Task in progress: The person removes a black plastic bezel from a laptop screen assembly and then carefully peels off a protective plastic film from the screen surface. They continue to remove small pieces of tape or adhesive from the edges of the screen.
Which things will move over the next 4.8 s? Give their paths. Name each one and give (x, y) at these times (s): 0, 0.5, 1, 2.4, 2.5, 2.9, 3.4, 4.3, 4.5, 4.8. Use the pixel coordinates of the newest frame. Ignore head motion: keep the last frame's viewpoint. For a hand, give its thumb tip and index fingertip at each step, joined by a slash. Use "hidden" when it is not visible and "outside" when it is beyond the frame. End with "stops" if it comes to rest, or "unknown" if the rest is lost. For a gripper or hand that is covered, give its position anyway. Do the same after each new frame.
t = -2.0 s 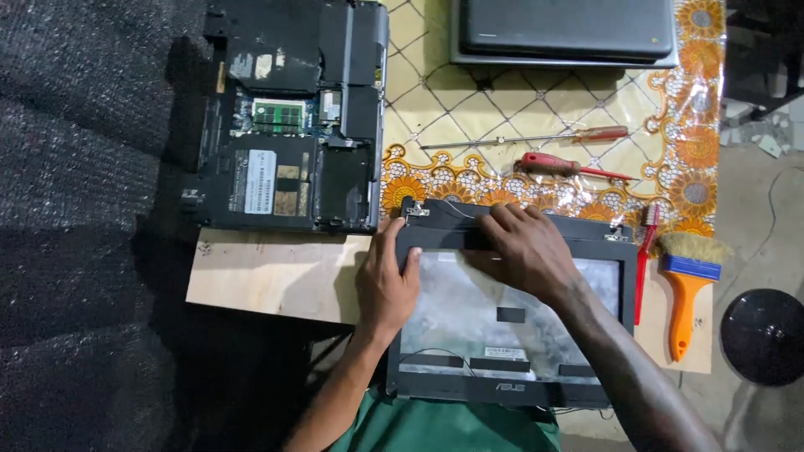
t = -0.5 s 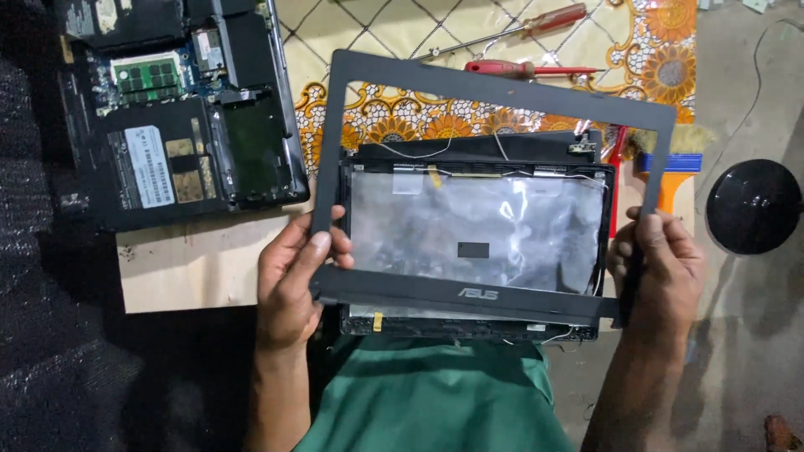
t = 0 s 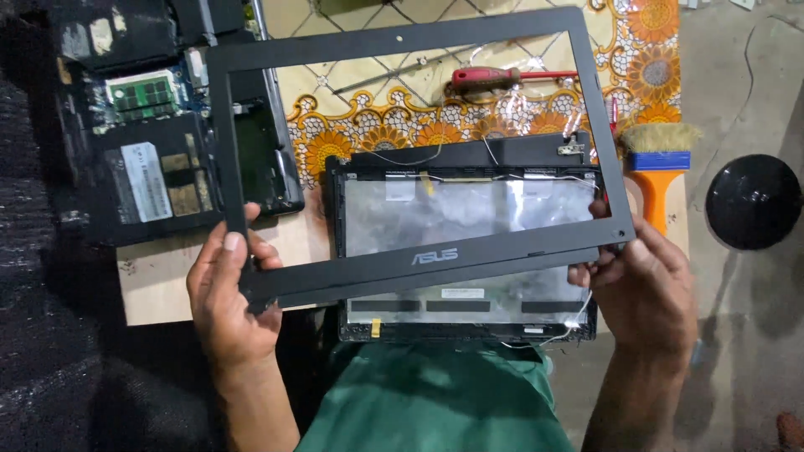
black ASUS screen bezel: (420, 153) (134, 84) (122, 112) (158, 132) stops
laptop screen assembly with silver lining: (467, 254) (467, 254) (467, 254) (473, 253) (471, 253) (474, 250) (472, 250) (450, 244) stops
thin white wire: (590, 279) (590, 279) (590, 279) (590, 279) (590, 279) (590, 279) (590, 279) (590, 279) (590, 279) (714, 229)
left hand: (234, 238)/(248, 210) (133, 276)/(113, 252) (157, 267)/(140, 255) (290, 280)/(283, 281) (332, 256)/(324, 258) (423, 214)/(433, 191) (426, 204)/(443, 174) (505, 279)/(515, 267) (553, 301)/(564, 275) (556, 302)/(584, 272)
right hand: (631, 248)/(598, 215) (612, 244)/(602, 222) (621, 263)/(626, 249) (591, 265)/(610, 247) (589, 266)/(602, 250) (603, 268)/(605, 255) (601, 306)/(603, 287) (607, 293)/(591, 264) (608, 288)/(594, 257) (586, 281)/(591, 271)

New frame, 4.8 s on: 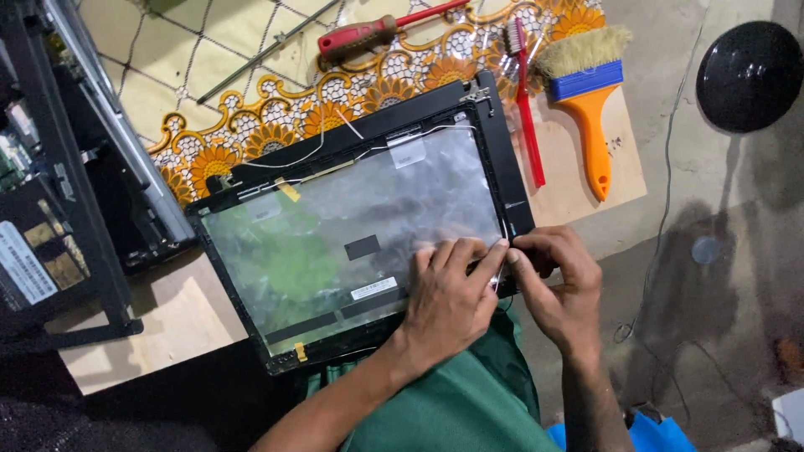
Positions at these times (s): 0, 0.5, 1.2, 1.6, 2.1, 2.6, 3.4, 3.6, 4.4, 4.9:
thin white wire: (505, 239) (520, 235) (511, 237) (507, 235) (504, 239) (505, 242) (502, 250) (501, 250) (488, 253) (486, 260)
left hand: (484, 282)/(505, 243) (484, 237)/(510, 211) (484, 238)/(507, 217) (475, 228)/(503, 217) (477, 228)/(505, 228) (474, 229)/(511, 223) (501, 238)/(505, 228) (499, 240)/(503, 229) (492, 239)/(497, 232) (492, 238)/(492, 237)
right hand: (512, 251)/(515, 239) (510, 260)/(518, 261) (513, 249)/(516, 256) (505, 257)/(509, 255) (505, 260)/(507, 251) (495, 267)/(495, 254) (503, 267)/(510, 270) (505, 268)/(511, 272) (502, 274)/(514, 275) (513, 274)/(515, 264)

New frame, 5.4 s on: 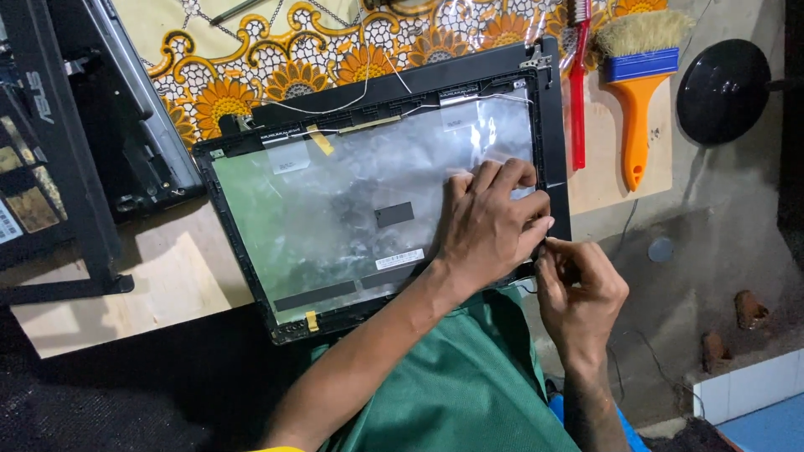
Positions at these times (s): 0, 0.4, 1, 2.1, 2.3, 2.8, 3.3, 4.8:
thin white wire: (544, 241) (541, 242) (537, 244) (545, 258) (545, 261) (554, 259) stops
left hand: (546, 218)/(536, 218) (543, 215)/(540, 214) (542, 216)/(540, 213) (545, 236)/(546, 206) (547, 241)/(547, 208) (551, 244)/(549, 205) (553, 244)/(550, 204) (547, 235)/(552, 203)
right hand: (544, 251)/(545, 242) (543, 251)/(544, 242) (544, 250)/(543, 247) (536, 272)/(554, 275) (535, 273)/(547, 280) (549, 274)/(560, 273) (558, 270)/(563, 262) (552, 264)/(561, 267)

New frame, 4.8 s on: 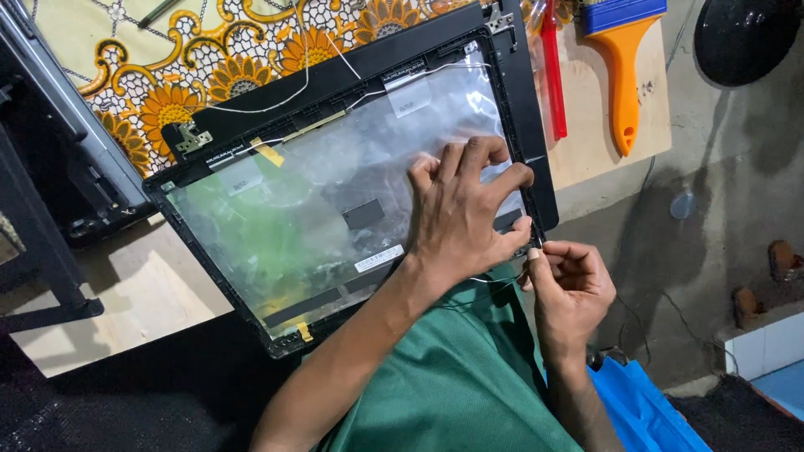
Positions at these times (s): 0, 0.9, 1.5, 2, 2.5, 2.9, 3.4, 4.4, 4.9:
laptop screen assembly with silver lining: (359, 207) (359, 208) (362, 207) (362, 212) (362, 212) (361, 216) (376, 244) (386, 241) (382, 237)
thin white wire: (538, 242) (537, 249) (463, 109) stops
left hand: (522, 219)/(523, 185) (532, 226)/(526, 171) (489, 208)/(512, 169) (279, 297)/(277, 276) (221, 342)/(211, 329) (247, 334)/(236, 303) (253, 349)/(243, 319) (270, 345)/(263, 320) (268, 342)/(262, 320)
right hand: (533, 248)/(543, 250) (533, 268)/(537, 258) (629, 415)/(606, 419) unknown

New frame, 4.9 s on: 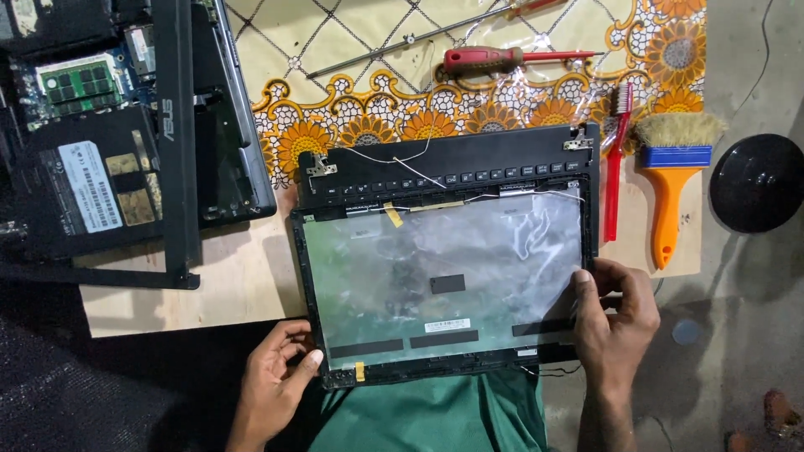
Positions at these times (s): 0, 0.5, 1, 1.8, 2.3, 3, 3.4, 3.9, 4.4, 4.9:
thin white wire: (559, 195) (559, 195) (559, 195) (557, 184) (567, 183) (577, 180) (562, 181) stops
left hand: (320, 351)/(316, 330) (320, 347)/(315, 319) (322, 346)/(315, 320) (323, 349)/(315, 323) (449, 275)/(455, 259) (542, 190)/(547, 184) (545, 189)/(544, 175) (538, 178)/(540, 179) (543, 179)/(546, 176) (545, 187)/(548, 185)
right hand: (584, 273)/(595, 265) (580, 269)/(599, 253) (573, 207)/(581, 185) (574, 186)/(578, 176) (577, 184)/(583, 171) (583, 182)/(592, 162) (580, 178)/(586, 174) (577, 175)/(576, 173) (581, 177)/(575, 174) (577, 185)/(578, 183)

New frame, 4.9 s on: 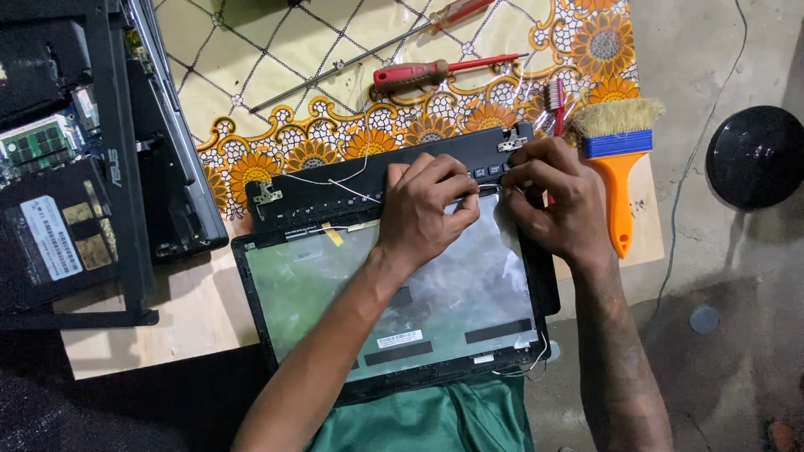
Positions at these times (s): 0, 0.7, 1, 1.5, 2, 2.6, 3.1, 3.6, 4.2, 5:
thin white wire: (489, 186) (490, 193) (489, 192) (490, 190) (490, 189) (493, 190) (495, 185) (497, 184) (496, 189) (510, 188)
left hand: (473, 193)/(478, 190) (478, 199)/(477, 201) (475, 196)/(474, 197) (471, 189)/(476, 185) (473, 188)/(476, 178) (471, 187)/(472, 185) (478, 181)/(475, 183) (478, 182)/(478, 183) (480, 188)/(485, 184) (482, 191)/(502, 181)
right hand: (506, 187)/(506, 185) (504, 193)/(508, 188) (499, 189)/(508, 186) (500, 188)/(510, 188) (500, 186)/(511, 185) (506, 186)/(514, 177) (504, 183)/(506, 175) (504, 179)/(511, 175) (506, 187)/(514, 173) (512, 195)/(520, 176)

